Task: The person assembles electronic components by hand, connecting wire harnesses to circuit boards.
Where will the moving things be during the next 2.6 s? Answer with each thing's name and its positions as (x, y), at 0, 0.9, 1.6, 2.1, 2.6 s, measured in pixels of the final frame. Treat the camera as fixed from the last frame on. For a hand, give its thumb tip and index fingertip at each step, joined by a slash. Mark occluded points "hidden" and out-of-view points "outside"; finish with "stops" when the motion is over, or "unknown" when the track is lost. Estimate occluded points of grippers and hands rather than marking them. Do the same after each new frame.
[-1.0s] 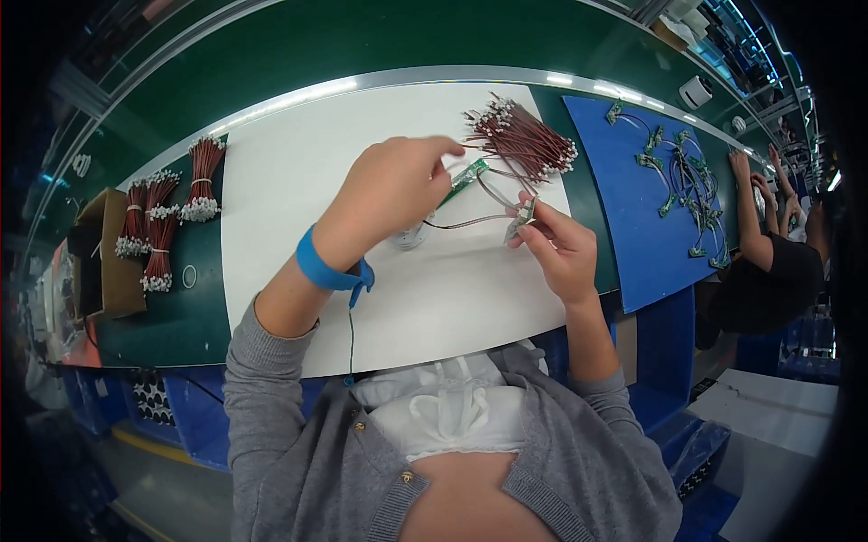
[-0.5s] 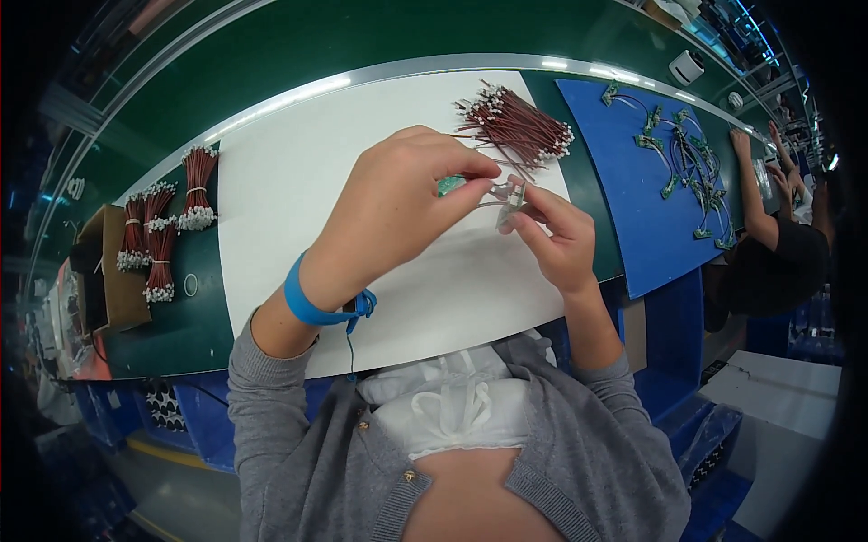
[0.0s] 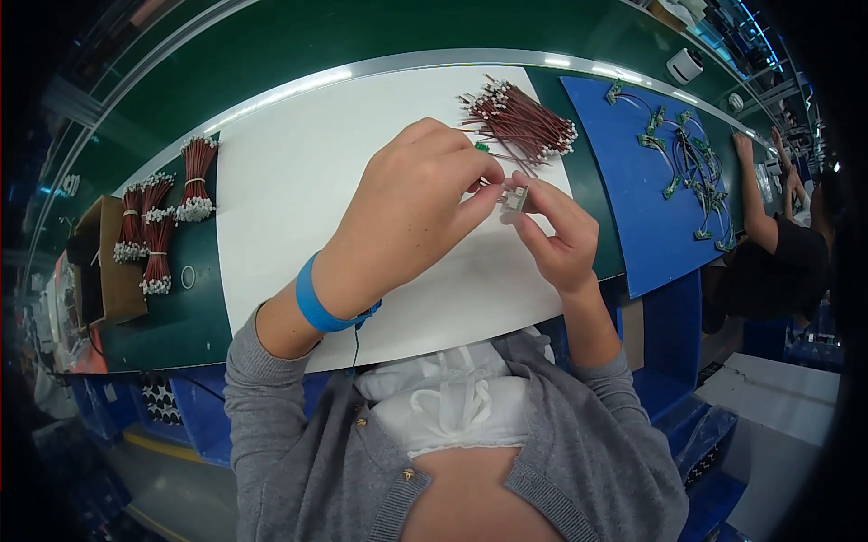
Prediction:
left hand: (488, 189)/(489, 177) (504, 195)/(499, 182) stops

